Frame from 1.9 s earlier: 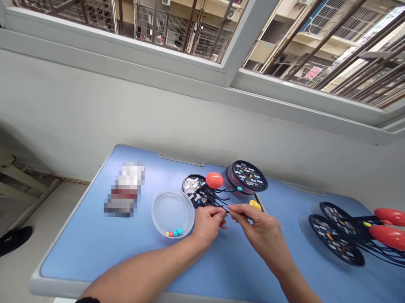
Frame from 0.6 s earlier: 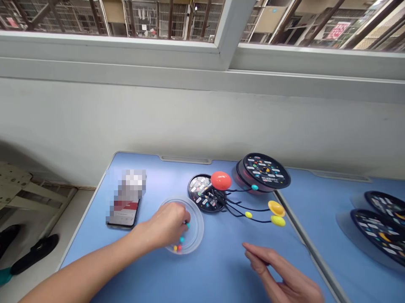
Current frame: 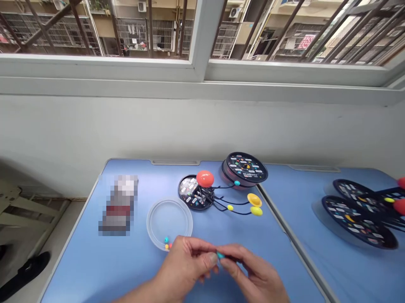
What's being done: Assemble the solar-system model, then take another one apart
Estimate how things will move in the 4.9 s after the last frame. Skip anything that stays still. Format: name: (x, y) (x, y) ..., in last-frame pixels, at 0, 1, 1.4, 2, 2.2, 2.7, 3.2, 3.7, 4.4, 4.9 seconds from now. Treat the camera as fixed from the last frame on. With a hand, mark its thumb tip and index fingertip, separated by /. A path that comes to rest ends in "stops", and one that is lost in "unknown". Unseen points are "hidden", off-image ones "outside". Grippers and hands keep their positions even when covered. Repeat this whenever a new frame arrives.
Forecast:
larger turquoise planet bead: (220, 256) (223, 217) (219, 217) (219, 210) (219, 211) (218, 205) (230, 214) (229, 205) (224, 203) (220, 203)
left hand: (222, 255)/(222, 257) (226, 246)/(222, 230) (227, 233)/(216, 216) (206, 208)/(213, 213) (206, 206)/(214, 213) (203, 207)/(215, 211) (206, 205)/(215, 208) (210, 202)/(215, 208) (215, 198)/(216, 207) (217, 198)/(215, 208)
right hand: (221, 257)/(216, 252) (225, 216)/(221, 197) (220, 218)/(212, 204) (220, 211)/(213, 203) (222, 212)/(217, 208) (217, 205)/(216, 199) (230, 214)/(227, 209) (231, 204)/(226, 201) (224, 205)/(223, 201) (219, 206)/(219, 202)

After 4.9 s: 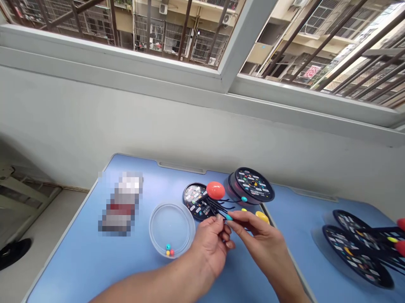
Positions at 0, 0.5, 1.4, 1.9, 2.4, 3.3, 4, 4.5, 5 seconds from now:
small red planet bead: (172, 252) (172, 252) (172, 252) (172, 252) (172, 252) hidden (172, 239) (178, 235) (185, 229)
left hand: (228, 212)/(224, 221) (227, 210)/(225, 222) (231, 217)/(221, 222) (229, 225)/(219, 223) (222, 227)/(229, 229) (167, 246)/(168, 255) (165, 234)/(169, 244) (167, 239)/(167, 249) (190, 229)/(189, 226)
right hand: (230, 221)/(228, 216) (226, 223)/(226, 218) (230, 222)/(232, 234) (230, 222)/(236, 236) (231, 223)/(223, 214) unknown

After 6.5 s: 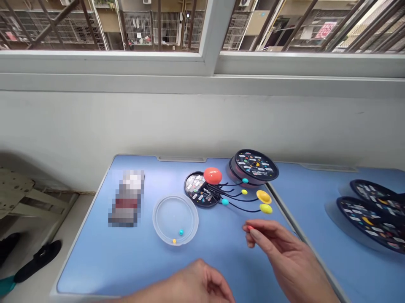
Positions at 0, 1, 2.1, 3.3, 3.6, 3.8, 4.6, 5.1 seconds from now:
small red planet bead: (250, 228) (243, 188) (230, 188) hidden hidden hidden (228, 190) hidden
left hand: outside (235, 195)/(238, 197) (229, 187)/(227, 193) (231, 192)/(223, 194) (228, 188)/(225, 192) (228, 190)/(225, 193) (229, 189)/(225, 193) (231, 194)/(223, 194)
right hand: (250, 230)/(246, 225) (248, 188)/(244, 188) (235, 188)/(231, 190) (235, 189)/(236, 198) (234, 188)/(228, 193) (232, 187)/(227, 192) (229, 188)/(229, 191) (231, 187)/(234, 200)

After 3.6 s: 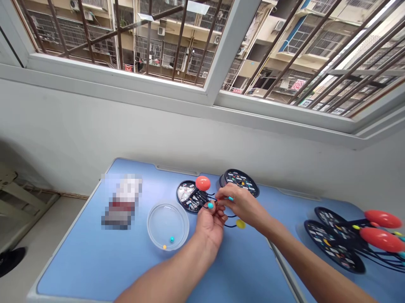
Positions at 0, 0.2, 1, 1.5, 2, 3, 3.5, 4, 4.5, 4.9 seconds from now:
small red planet bead: hidden hidden (218, 201) hidden hidden (226, 206) stops
small turquoise planet bead: (171, 240) (171, 240) (171, 240) (171, 240) (171, 240) (171, 240) hidden hidden hidden (224, 194)
left hand: (218, 200)/(216, 204) (218, 203)/(215, 204) (219, 201)/(215, 204) (220, 206)/(213, 205) (225, 224)/(221, 214) (177, 295)/outside (163, 263)/(170, 270) unknown
right hand: (223, 200)/(218, 204) (221, 199)/(218, 204) (219, 200)/(219, 203) (220, 200)/(223, 211) (225, 197)/(216, 191) (212, 243)/(205, 246) (173, 235)/(174, 244) (233, 214)/(228, 213) (227, 195)/(224, 195) (227, 194)/(225, 195)

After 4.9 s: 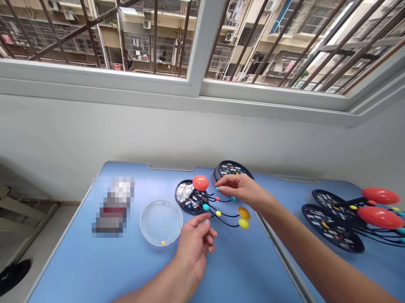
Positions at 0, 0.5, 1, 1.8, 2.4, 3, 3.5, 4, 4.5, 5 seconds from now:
small turquoise planet bead: (217, 189) hidden hidden (200, 172) (189, 180) (188, 182) (189, 182) (190, 182) stops
clear plastic bowl: (161, 221) (161, 221) (161, 221) (161, 221) (161, 221) (161, 221) (161, 221) (161, 221) (161, 221) (155, 230)
solar-system model with red sun: (196, 195) (196, 195) (197, 197) (197, 199) (196, 207) (196, 207) (195, 208) stops
left hand: (213, 223)/(211, 217) (187, 167)/(190, 164) (212, 182)/(211, 182) (201, 178)/(197, 178) (192, 186)/(192, 185) (192, 186)/(192, 185) (190, 187)/(190, 186) (190, 188)/(189, 187) (173, 190)/(177, 180) (141, 259)/(150, 244)
right hand: (218, 189)/(217, 189) (224, 189)/(220, 190) (217, 184)/(210, 188) (202, 173)/(201, 171) (188, 180)/(191, 178) (184, 183)/(190, 182) (187, 183)/(192, 184) (189, 182)/(195, 185) (186, 191)/(182, 197) (163, 245)/(159, 257)

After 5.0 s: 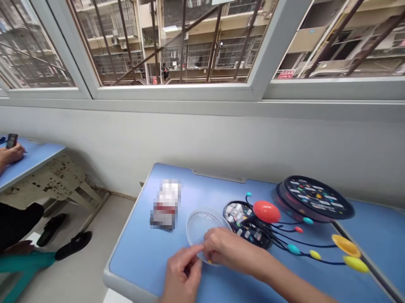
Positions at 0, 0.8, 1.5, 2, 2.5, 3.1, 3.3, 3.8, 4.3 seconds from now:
tiny orange planet bead: (216, 254) (219, 246) (317, 222) (309, 215) (306, 218) (297, 218) (292, 220) (282, 219) (284, 220)
clear plastic bowl: (208, 236) (211, 219) stops
solar-system model with red sun: (256, 226) (256, 226) (262, 219) (260, 217) stops
left hand: (197, 261)/(204, 249) (204, 255)/(210, 240) (271, 236)/(276, 225) (272, 229)/(279, 219) (276, 223)/(278, 221) (282, 223)/(280, 225) (282, 223)/(279, 226) (278, 222)/(276, 230) (278, 224)/(276, 232)
right hand: (218, 255)/(214, 266) (228, 254)/(226, 258) (325, 225)/(319, 223) (317, 217)/(310, 214) (315, 219)/(310, 217) (300, 220)/(299, 218) (292, 221)/(292, 221) (284, 219)/(285, 220) (282, 219)/(285, 221)

